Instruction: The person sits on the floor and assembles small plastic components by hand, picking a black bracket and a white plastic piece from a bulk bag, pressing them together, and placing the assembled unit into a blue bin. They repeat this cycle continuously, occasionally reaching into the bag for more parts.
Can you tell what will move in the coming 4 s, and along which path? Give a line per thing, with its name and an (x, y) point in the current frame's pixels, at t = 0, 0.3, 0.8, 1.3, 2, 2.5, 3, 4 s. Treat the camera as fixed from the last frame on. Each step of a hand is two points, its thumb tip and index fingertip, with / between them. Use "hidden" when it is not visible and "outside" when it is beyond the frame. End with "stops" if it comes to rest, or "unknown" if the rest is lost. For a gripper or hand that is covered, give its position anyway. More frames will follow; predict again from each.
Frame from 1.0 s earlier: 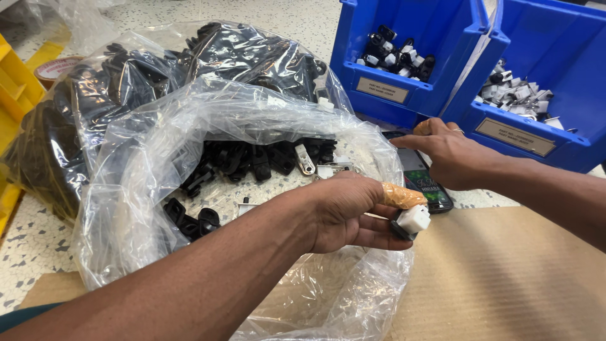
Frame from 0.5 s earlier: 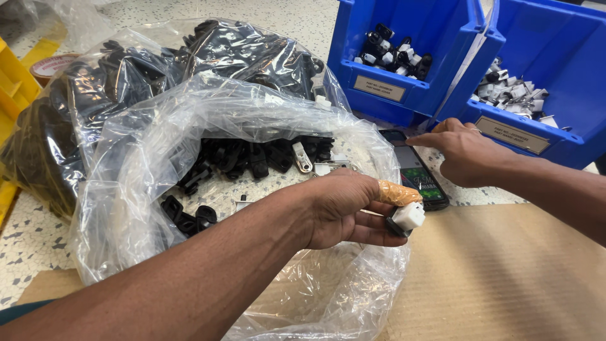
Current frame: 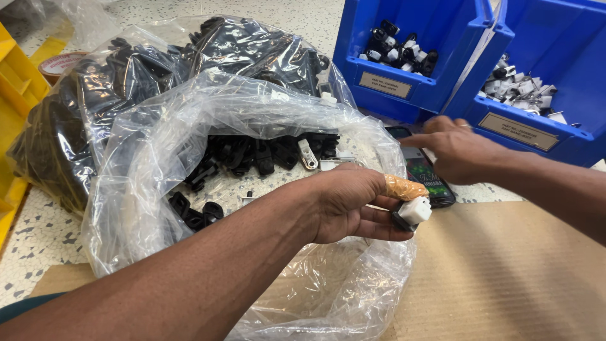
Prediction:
black and white plastic assembly: (412, 214) (403, 200) (397, 166) (383, 153) (400, 143) (409, 146) (396, 131) hidden
left hand: (405, 183)/(415, 198) (415, 175)/(411, 190) (397, 139)/(402, 170) (390, 155)/(389, 149) (406, 153)/(413, 158) (411, 164)/(418, 164) (372, 162)/(366, 158) (318, 140)/(310, 149)
right hand: (443, 160)/(402, 141) (446, 144)/(434, 132) (419, 161)/(404, 167) (430, 133)/(405, 156) (429, 140)/(411, 139) (424, 137)/(400, 134) (428, 127)/(413, 118) (355, 219)/(349, 191)

